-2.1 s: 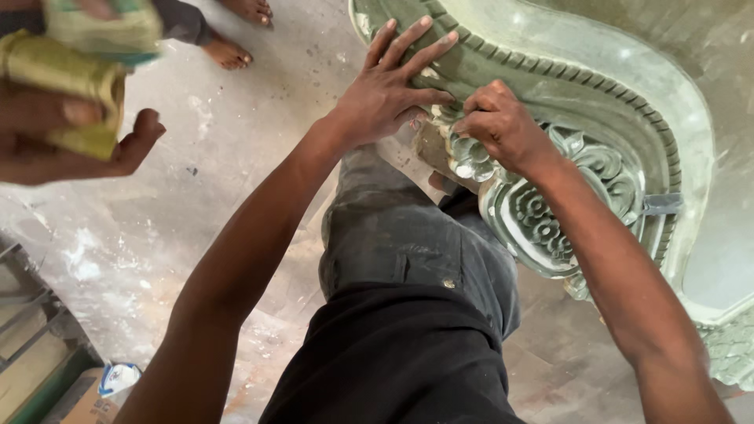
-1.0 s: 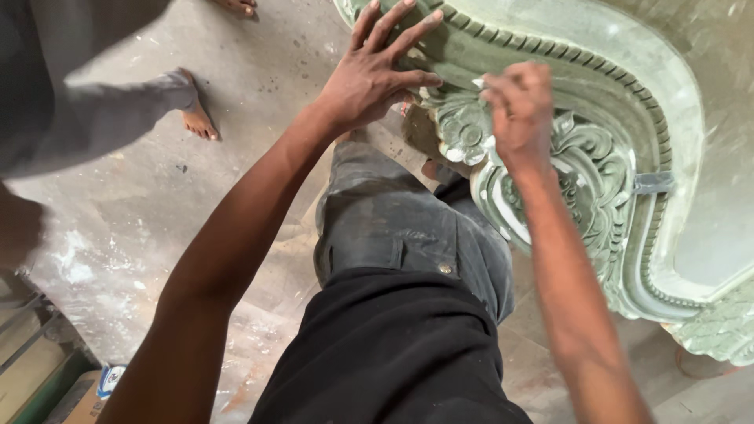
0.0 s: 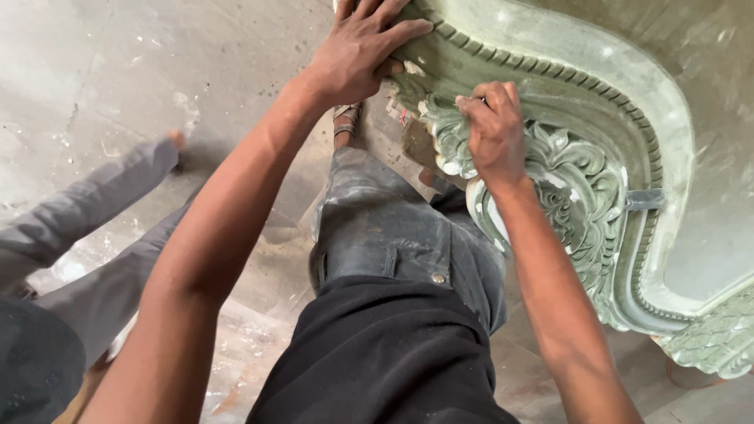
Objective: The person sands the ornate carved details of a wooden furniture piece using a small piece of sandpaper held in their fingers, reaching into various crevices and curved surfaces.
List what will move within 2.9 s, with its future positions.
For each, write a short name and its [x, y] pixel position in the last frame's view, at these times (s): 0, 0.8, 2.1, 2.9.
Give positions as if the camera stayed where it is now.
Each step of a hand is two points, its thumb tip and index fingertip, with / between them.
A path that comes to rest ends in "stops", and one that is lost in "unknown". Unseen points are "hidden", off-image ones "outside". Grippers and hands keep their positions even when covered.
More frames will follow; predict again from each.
small folded piece of gray sandpaper: [469, 102] [479, 106] [483, 115] [473, 102]
right hand: [469, 110]/[460, 101] [482, 113]/[471, 111] [479, 125]/[480, 113] [469, 104]/[465, 100]

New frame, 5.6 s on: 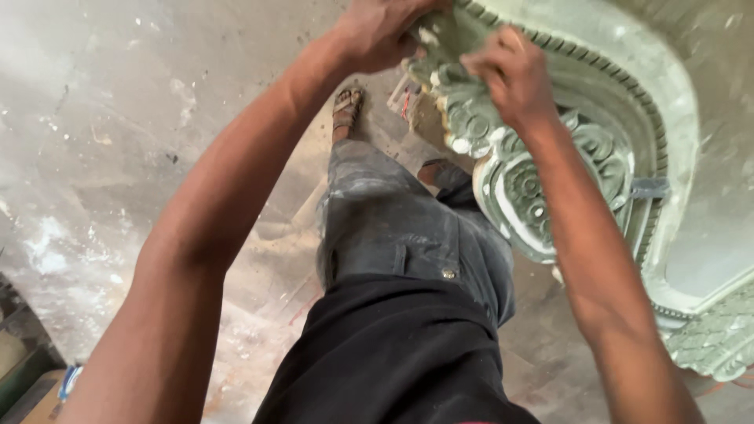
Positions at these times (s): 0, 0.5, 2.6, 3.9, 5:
small folded piece of gray sandpaper: [471, 65] [506, 74] [499, 142] hidden hidden
right hand: [468, 64]/[468, 65] [501, 70]/[500, 73] [488, 137]/[491, 128] [554, 120]/[573, 103] [539, 132]/[579, 116]

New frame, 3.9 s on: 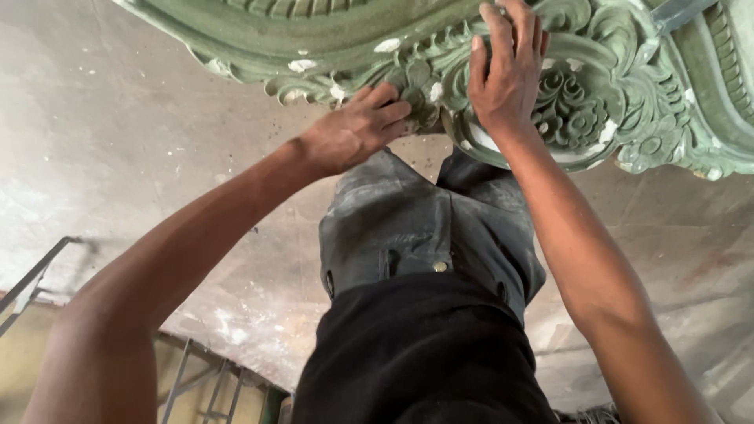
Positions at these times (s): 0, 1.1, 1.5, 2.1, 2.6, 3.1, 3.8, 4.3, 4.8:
small folded piece of gray sandpaper: hidden hidden hidden hidden hidden hidden [408, 130] [425, 130] [422, 120]
left hand: [379, 134]/[395, 123] [410, 150]/[431, 114] [419, 150]/[433, 103] [442, 124]/[439, 79] [380, 108]/[413, 96] [384, 127]/[423, 125] [414, 143]/[431, 131] [410, 135]/[415, 123] [377, 66]/[408, 64]
right hand: [478, 38]/[484, 9] [482, 50]/[508, 10] [479, 38]/[495, 5] [481, 40]/outside [492, 40]/outside [494, 41]/[501, 4] [475, 57]/[490, 21] [431, 136]/[414, 128] [399, 121]/[411, 113]

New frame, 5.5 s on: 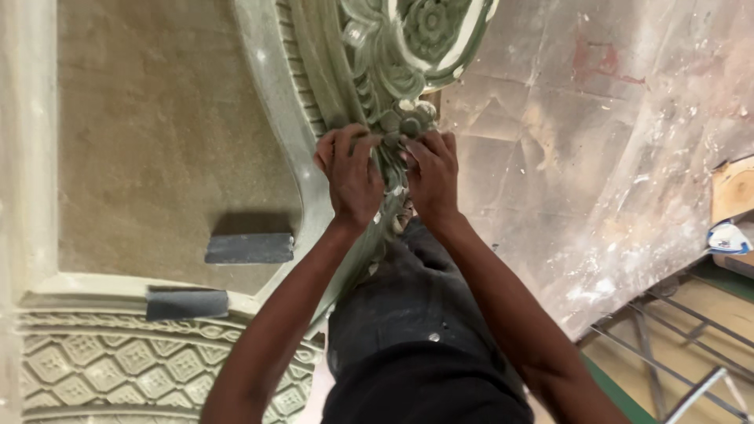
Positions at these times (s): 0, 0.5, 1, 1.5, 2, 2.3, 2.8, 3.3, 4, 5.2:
small folded piece of gray sandpaper: [401, 148] [381, 140] [390, 140] [433, 124] [413, 107] [411, 107] [408, 109] [404, 138] [402, 121] [411, 125]
left hand: [369, 155]/[378, 142] [365, 155]/[372, 143] [368, 153]/[373, 140] [369, 154]/[371, 139] [369, 151]/[363, 129] [375, 158]/[365, 133] [376, 165]/[363, 135] [376, 161]/[359, 139] [372, 159]/[354, 141] [376, 159]/[341, 140]
right hand: [407, 151]/[403, 136] [393, 131]/[392, 114] [397, 136]/[397, 127] [426, 129]/[426, 129] [419, 114]/[432, 113] [420, 106]/[429, 101] [416, 114]/[412, 112] [407, 126]/[402, 133] [408, 121]/[408, 121] [410, 140]/[412, 134]

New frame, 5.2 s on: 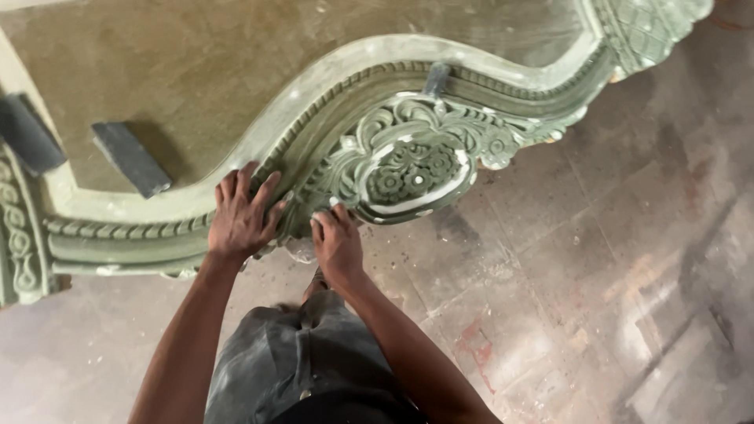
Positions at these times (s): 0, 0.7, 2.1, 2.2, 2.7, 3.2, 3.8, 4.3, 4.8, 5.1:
small folded piece of gray sandpaper: [323, 214] hidden [326, 222] [342, 212] [328, 207] [323, 212] [339, 220] [336, 205] [333, 196] [330, 189]
right hand: [313, 221]/[318, 220] [317, 218]/[322, 215] [327, 224]/[322, 219] [340, 216]/[332, 214] [325, 221]/[325, 217] [315, 223]/[314, 210] [336, 225]/[329, 209] [338, 221]/[333, 201] [336, 213]/[327, 193] [337, 214]/[324, 188]

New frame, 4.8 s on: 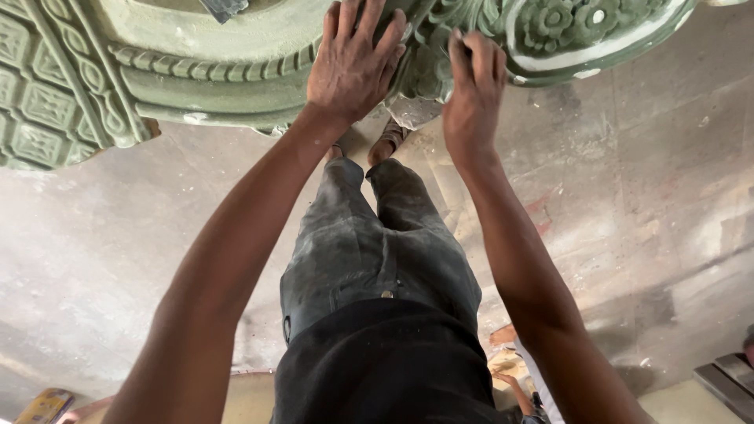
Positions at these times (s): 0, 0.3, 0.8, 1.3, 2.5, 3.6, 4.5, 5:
small folded piece of gray sandpaper: [461, 42] [462, 30] [466, 43] [467, 72] [462, 93] [460, 121] hidden hidden
right hand: [460, 69]/[455, 36] [462, 71]/[456, 27] [464, 78]/[459, 37] [462, 89]/[459, 53] [463, 121]/[463, 76] [463, 135]/[463, 104] [431, 113]/[413, 94] [452, 125]/[430, 111]

